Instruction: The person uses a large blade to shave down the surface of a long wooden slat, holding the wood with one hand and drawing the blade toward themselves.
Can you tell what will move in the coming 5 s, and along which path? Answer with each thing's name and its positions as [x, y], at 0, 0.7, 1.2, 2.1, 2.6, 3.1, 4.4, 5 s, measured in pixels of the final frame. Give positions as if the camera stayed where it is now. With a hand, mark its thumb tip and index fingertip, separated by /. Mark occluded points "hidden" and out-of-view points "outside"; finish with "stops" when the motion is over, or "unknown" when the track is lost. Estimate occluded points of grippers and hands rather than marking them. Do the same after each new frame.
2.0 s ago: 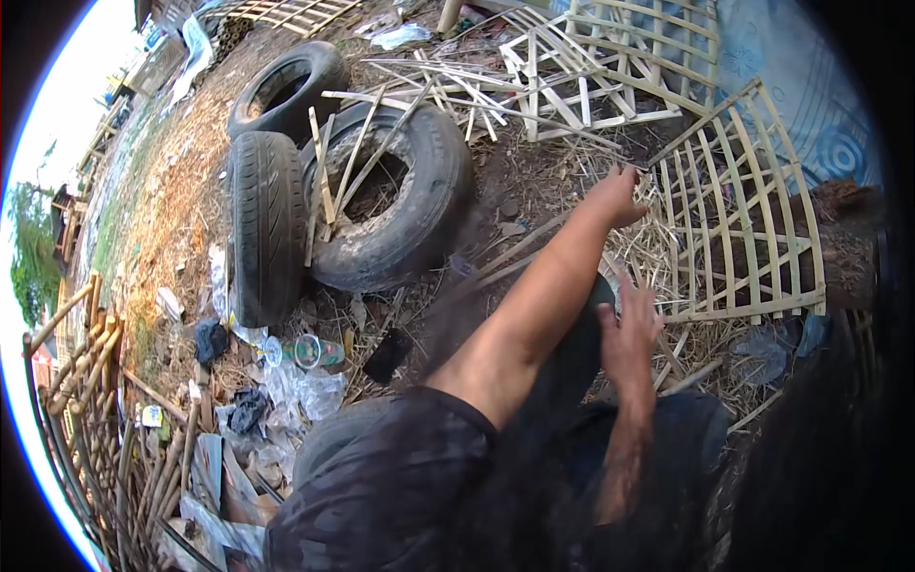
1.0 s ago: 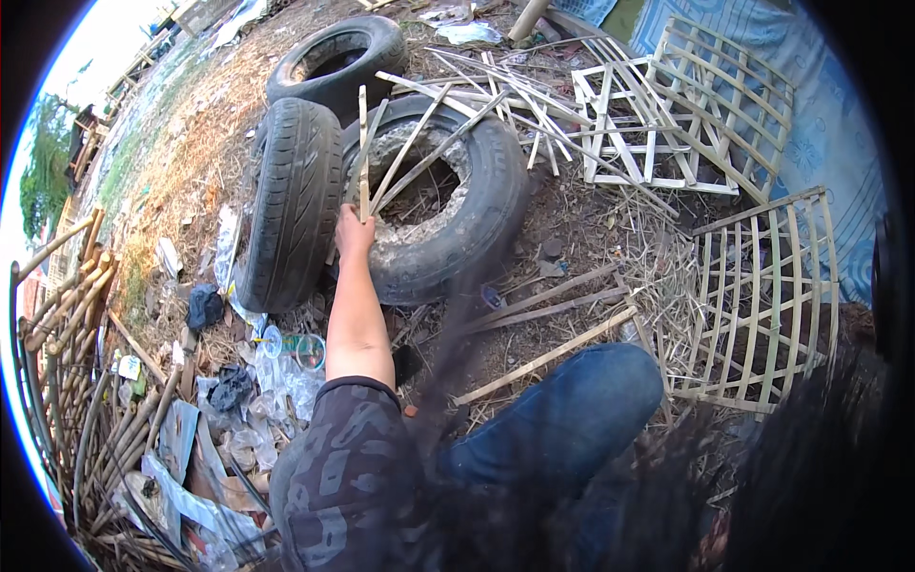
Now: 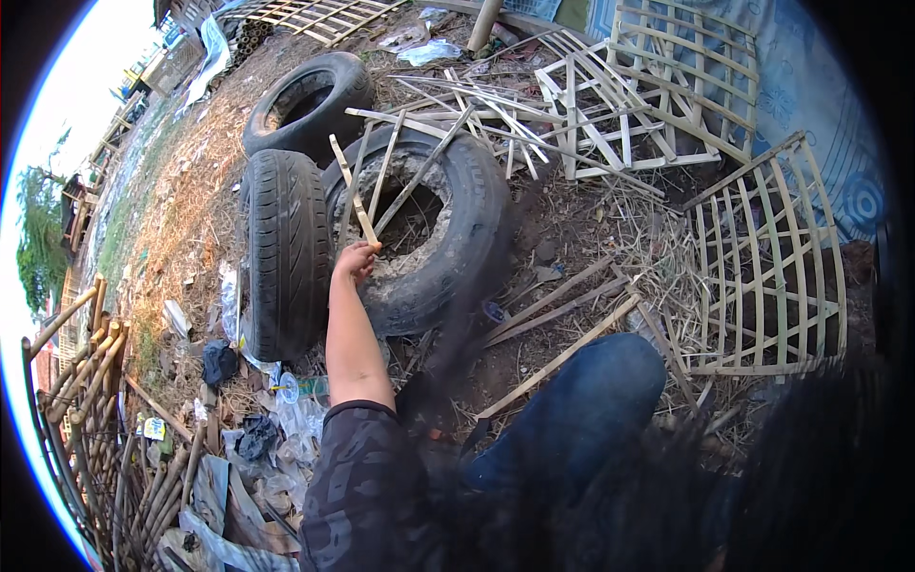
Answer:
long bamboo slat with greenish back: [350, 197] [350, 197] [400, 262] [289, 230] [646, 409] [709, 377] [668, 345] [688, 345]
pale flat bamboo slat: [355, 194] [392, 263] [433, 269] stops
left hand: [378, 247]/[374, 245] [385, 325]/[383, 320] [392, 335]/[373, 323] [126, 347]/[185, 306] [622, 511]/[691, 454] [624, 479]/[606, 444] [590, 463]/[560, 465] [602, 463]/[570, 460]
right hand: [754, 487]/[761, 482] [753, 486]/[758, 475] [756, 487]/[761, 476] [748, 474]/[765, 450] [736, 459]/[740, 423] [755, 465]/[755, 452] [640, 526]/[639, 529] [752, 525]/[754, 520]

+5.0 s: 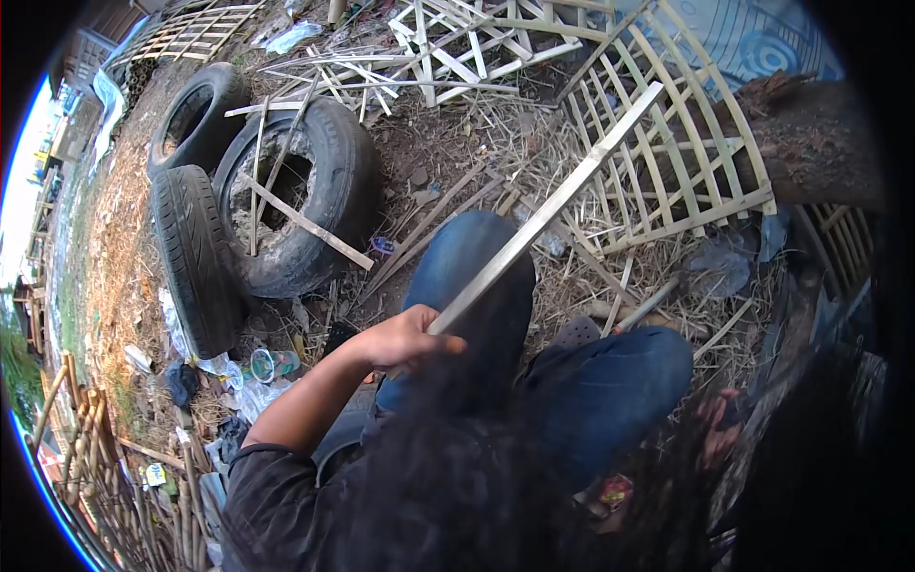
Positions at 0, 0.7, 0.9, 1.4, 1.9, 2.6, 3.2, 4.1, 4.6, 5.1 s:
long bamboo slat with greenish back: [548, 212] [533, 211] [535, 207] [541, 195] [545, 194] [531, 184] [526, 190] [491, 248] [507, 210] [586, 150]
machete with black handle: hidden [432, 252] [441, 259] [483, 196] [550, 145] [555, 140] [552, 168] [539, 197] [518, 220] [562, 218]
left hand: [467, 345]/[434, 350] [469, 335]/[445, 355] [464, 324]/[441, 353] [465, 311]/[430, 344] [455, 304]/[423, 334] [438, 293]/[415, 331] [440, 291]/[421, 339] [392, 304]/[429, 279] [343, 171]/[431, 235] [539, 69]/[563, 134]
right hand: [714, 395]/[715, 389] [510, 321]/[545, 294] [520, 312]/[555, 281] [557, 283]/[592, 269] [601, 238]/[633, 241] [598, 230]/[630, 226] [599, 251]/[626, 239] [568, 256]/[594, 251] [531, 268]/[540, 279] [560, 239]/[557, 256]

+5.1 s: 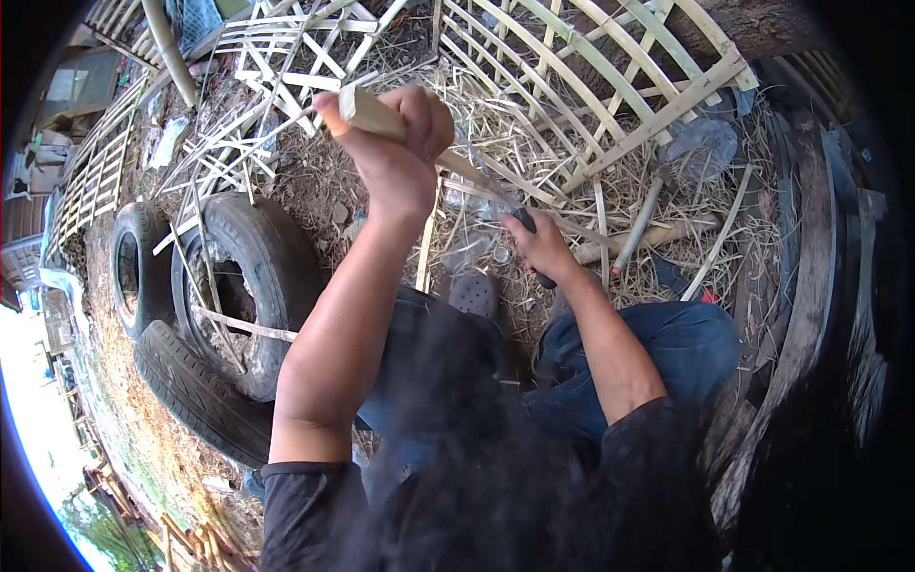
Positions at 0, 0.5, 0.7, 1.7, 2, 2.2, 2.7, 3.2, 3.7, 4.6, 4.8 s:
long bamboo slat with greenish back: [440, 154] [427, 213] [415, 183] [419, 149] [410, 149] [408, 153] [407, 164] [428, 180] [409, 159] [446, 98] [436, 103]
left hand: [296, 106]/[402, 147] [323, 205]/[440, 220] [305, 182]/[427, 189] [459, 109]/[433, 146] [418, 84]/[436, 143] [409, 89]/[432, 154] [407, 112]/[419, 161] [425, 124]/[440, 173] [372, 90]/[405, 131] [516, 89]/[448, 116] [524, 139]/[440, 39]
right hand: [505, 217]/[512, 234] [507, 239]/[517, 262] [505, 233]/[514, 252] [505, 256]/[517, 265] [511, 255]/[521, 262] [500, 248]/[510, 253] [505, 247]/[514, 252] [512, 233]/[518, 235] [508, 249]/[516, 255] stops

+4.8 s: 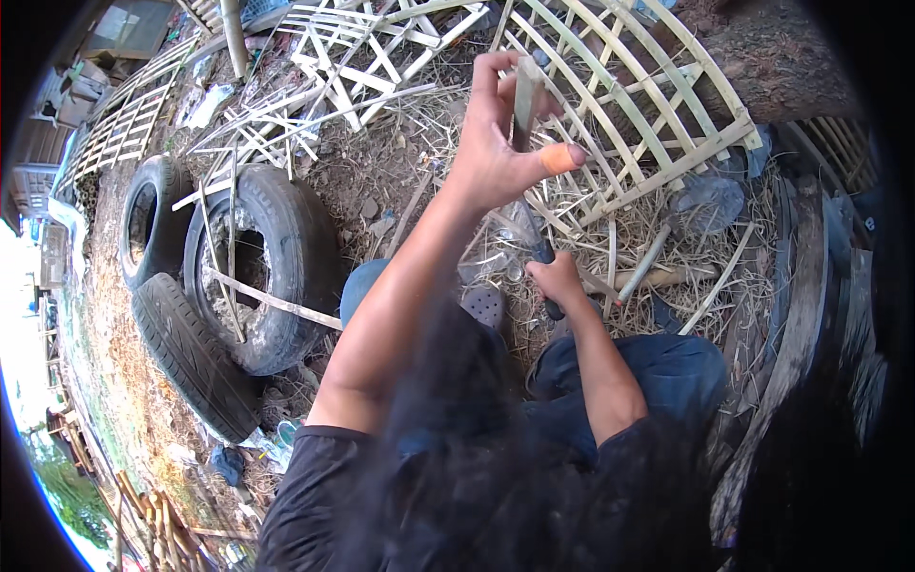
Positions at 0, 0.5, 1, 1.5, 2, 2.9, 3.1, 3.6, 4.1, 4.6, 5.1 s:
long bamboo slat with greenish back: [522, 117] [491, 109] [529, 99] [548, 124] [584, 110] [570, 93] [518, 113] [524, 54] [386, 108] [353, 176] [368, 187]
machete with black handle: [529, 226] [538, 222] [539, 217] [533, 190] [545, 179] [558, 163] [536, 195] [533, 199] [516, 203] [493, 156] [476, 151]
left hand: [587, 158]/[529, 69] [574, 149]/[512, 39] [592, 174]/[517, 20] [415, 97]/[353, 9] [361, 110]/[304, 24] [332, 88]/[289, 48] [333, 85]/[286, 40] [546, 85]/[433, 19] [373, 43]/[383, 85] [230, 165]/[306, 209] [200, 207]/[275, 253]
right hand: [529, 265]/[537, 276] [535, 262]/[541, 268] [534, 265]/[541, 270] [537, 258]/[544, 264] [538, 257]/[544, 260] [541, 247]/[547, 250] [536, 257]/[542, 261] [531, 257]/[535, 263] [520, 255]/[529, 263] [517, 240]/[525, 245] [517, 230]/[523, 232]

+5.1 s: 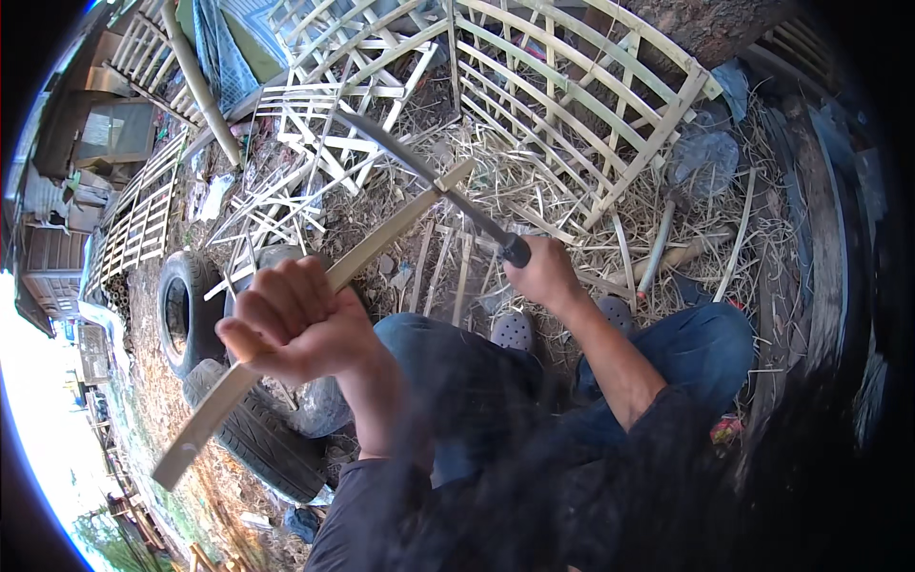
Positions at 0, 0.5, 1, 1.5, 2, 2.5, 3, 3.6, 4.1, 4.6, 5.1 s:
long bamboo slat with greenish back: [336, 277] [359, 284] [305, 275] [379, 328] [469, 355] [458, 306] [458, 272] [456, 290] [457, 263] [436, 253] [468, 270]
machete with black handle: [452, 196] [473, 174] [470, 176] [475, 141] [583, 171] [484, 166] [387, 374] [429, 336] [444, 236] [608, 64] [420, 353]
left hand: [217, 326]/[283, 342] [256, 331]/[325, 336] [172, 391]/[234, 375] [233, 439]/[292, 415] [339, 434]/[364, 407] [444, 454]/[422, 447] [472, 415]/[452, 399] [467, 407]/[446, 417] [465, 399]/[444, 420] [450, 395]/[434, 421] [461, 415]/[438, 431]
right hand: [510, 257]/[516, 257] [522, 255]/[531, 257] [529, 254]/[536, 255] [439, 294]/[452, 300] [513, 282]/[520, 284] [489, 297]/[513, 304] [468, 418]/[507, 380] [510, 357]/[548, 316] [538, 296]/[582, 268] [660, 155]/[684, 165] [492, 375]/[534, 332]

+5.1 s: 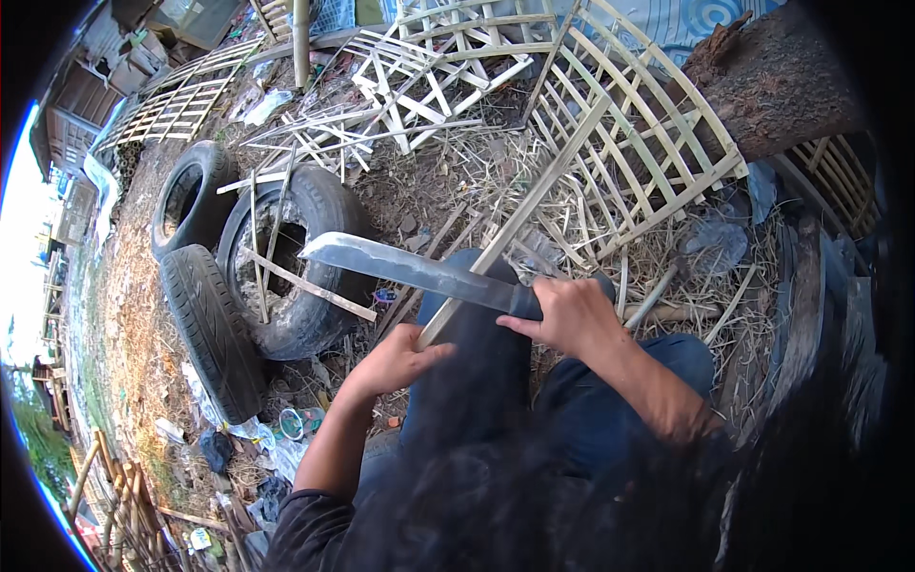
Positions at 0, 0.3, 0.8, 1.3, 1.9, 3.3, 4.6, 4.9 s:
long bamboo slat with greenish back: [515, 225] [510, 223] [506, 231] [490, 231] [500, 234] [518, 224] [514, 236] [434, 199]
machete with black handle: [443, 280] [459, 272] [503, 201] [625, 125] [467, 222] [436, 286] [487, 250] [623, 88]
left hand: [460, 350]/[426, 365] [454, 352]/[427, 367] [442, 364]/[407, 387] [438, 370]/[427, 396] [459, 357]/[427, 384] [469, 354]/[445, 390] [457, 358]/[428, 384] [409, 345]/[395, 375]
right hand: [503, 321]/[547, 299] [525, 302]/[566, 276] [572, 288]/[608, 280] [646, 188]/[664, 205] [539, 266]/[581, 248] [501, 325]/[549, 297] [564, 265]/[601, 250] [651, 185]/[664, 200]

